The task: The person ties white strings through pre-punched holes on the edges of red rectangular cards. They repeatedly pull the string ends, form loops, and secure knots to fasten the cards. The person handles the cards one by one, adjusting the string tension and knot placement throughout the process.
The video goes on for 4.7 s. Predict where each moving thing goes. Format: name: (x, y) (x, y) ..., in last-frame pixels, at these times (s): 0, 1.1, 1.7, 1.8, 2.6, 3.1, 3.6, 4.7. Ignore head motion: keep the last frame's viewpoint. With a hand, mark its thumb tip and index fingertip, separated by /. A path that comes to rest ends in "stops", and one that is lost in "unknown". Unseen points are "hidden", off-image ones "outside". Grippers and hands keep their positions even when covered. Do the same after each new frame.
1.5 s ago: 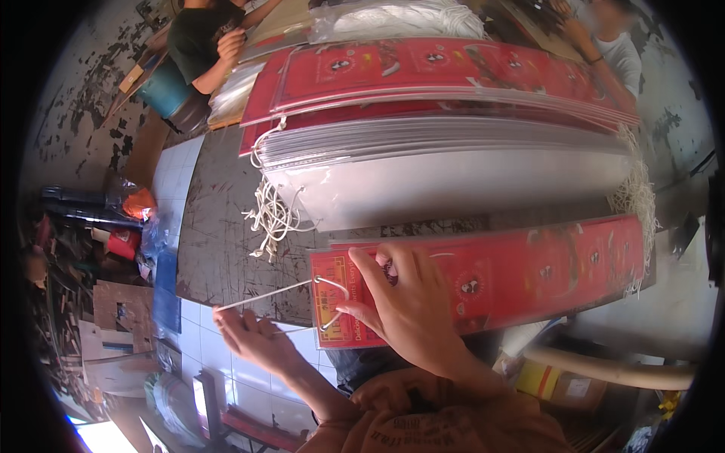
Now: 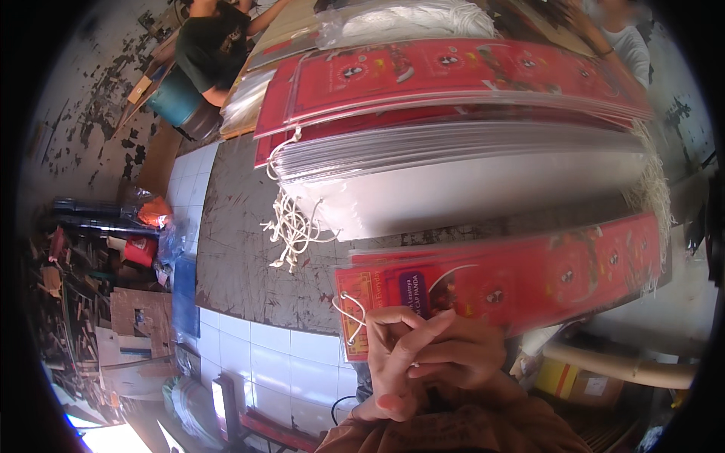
white string: (360, 317) (355, 336) (347, 347) (353, 334) (328, 349) (406, 313) (476, 301) (444, 293)
long red printed card: (515, 285) (515, 285) (515, 285) (515, 285) (526, 292) (561, 286) (583, 276) (574, 272)
left hand: (384, 416)/(436, 309) (381, 359)/(395, 359) (368, 366)/(366, 357) (378, 360)/(355, 351) (308, 342)/(307, 331) (400, 331)/(393, 304) (437, 361)/(430, 324) (430, 331)/(449, 312)
right hand: (408, 374)/(410, 356) (406, 396)/(393, 390) (381, 396)/(379, 385) (377, 396)/(377, 381) (346, 412)/(340, 396) (378, 408)/(371, 403) (538, 303)/(523, 296) (458, 306)/(459, 300)

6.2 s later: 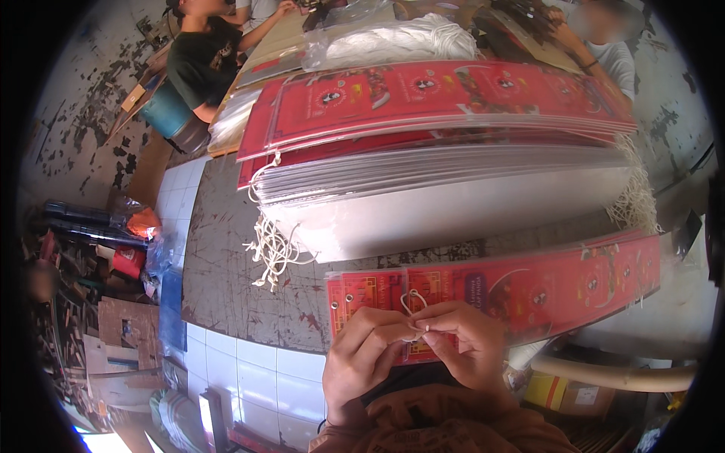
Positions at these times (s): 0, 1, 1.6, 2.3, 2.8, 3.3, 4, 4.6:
right hand: (420, 334)/(423, 326) (420, 336)/(421, 324) (415, 340)/(416, 330) (412, 347)/(417, 332) (414, 348)/(421, 329) (411, 350)/(416, 332) (410, 350)/(418, 337) (415, 344)/(423, 327)

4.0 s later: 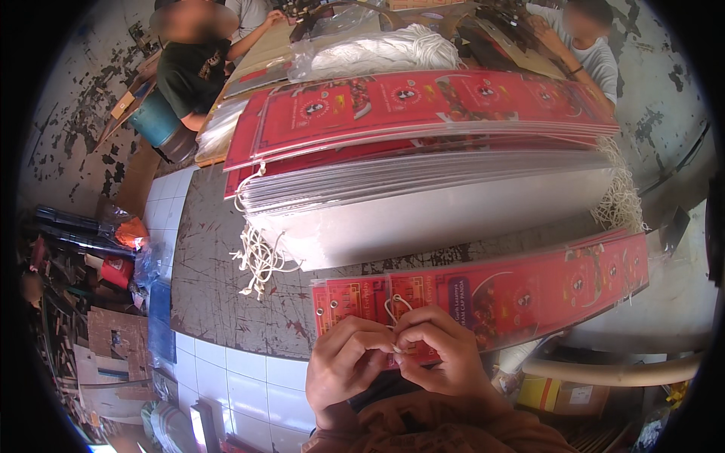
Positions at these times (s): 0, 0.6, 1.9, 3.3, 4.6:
left hand: (389, 347)/(388, 341) (396, 348)/(398, 337) (390, 342)/(384, 333) (385, 338)/(384, 325) (384, 337)/(382, 323)
right hand: (396, 355)/(403, 341) (401, 348)/(407, 331) (397, 347)/(404, 332) (394, 346)/(400, 328) (391, 346)/(398, 327)

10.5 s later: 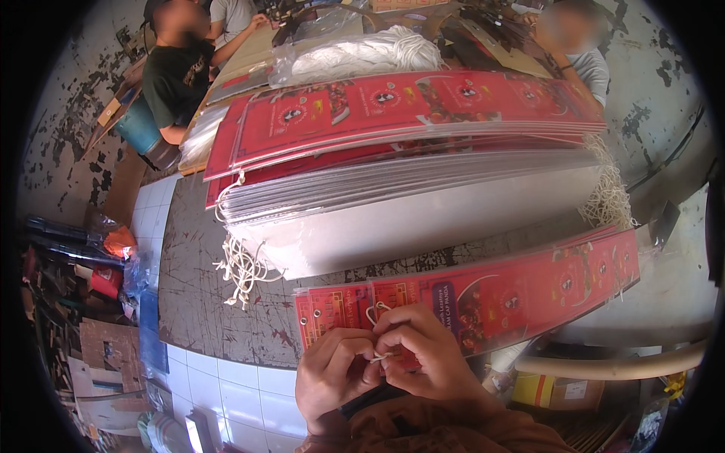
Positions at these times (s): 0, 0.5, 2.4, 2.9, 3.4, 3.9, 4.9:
left hand: (388, 357)/(366, 349) (388, 358)/(364, 353) (368, 356)/(367, 348) stops

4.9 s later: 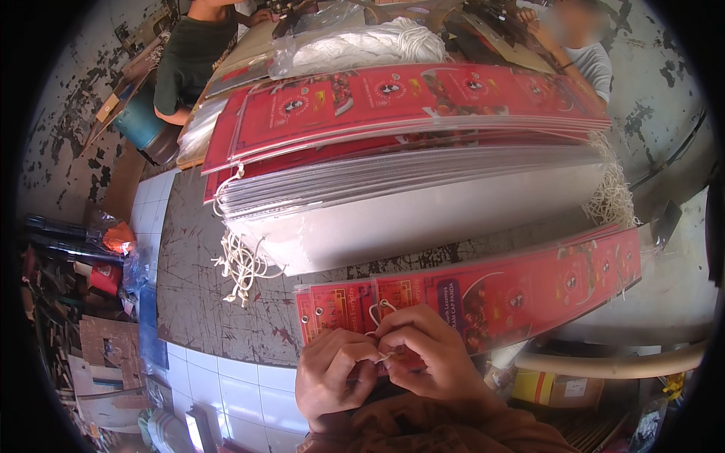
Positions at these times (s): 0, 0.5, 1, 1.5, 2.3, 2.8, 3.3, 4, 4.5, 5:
white string: (377, 327) (378, 328) (378, 328) (377, 331) (379, 340) (379, 338) (380, 339) (377, 342) (367, 340) (369, 340)
left hand: (372, 357)/(371, 351) (372, 356)/(371, 350) (371, 354)/(371, 346) (376, 351)/(367, 345) (372, 350)/(368, 343) (380, 355)/(368, 345) (383, 357)/(371, 344) (371, 346)/(359, 339) (347, 336)/(340, 335) (382, 350)/(359, 331)
right hand: (385, 363)/(388, 347) (384, 364)/(387, 348) (383, 364)/(388, 349) (384, 363)/(388, 349) (383, 357)/(387, 341) (383, 358)/(387, 342) (382, 356)/(387, 339) (382, 359)/(381, 337) (387, 347)/(386, 329) (392, 344)/(386, 332)

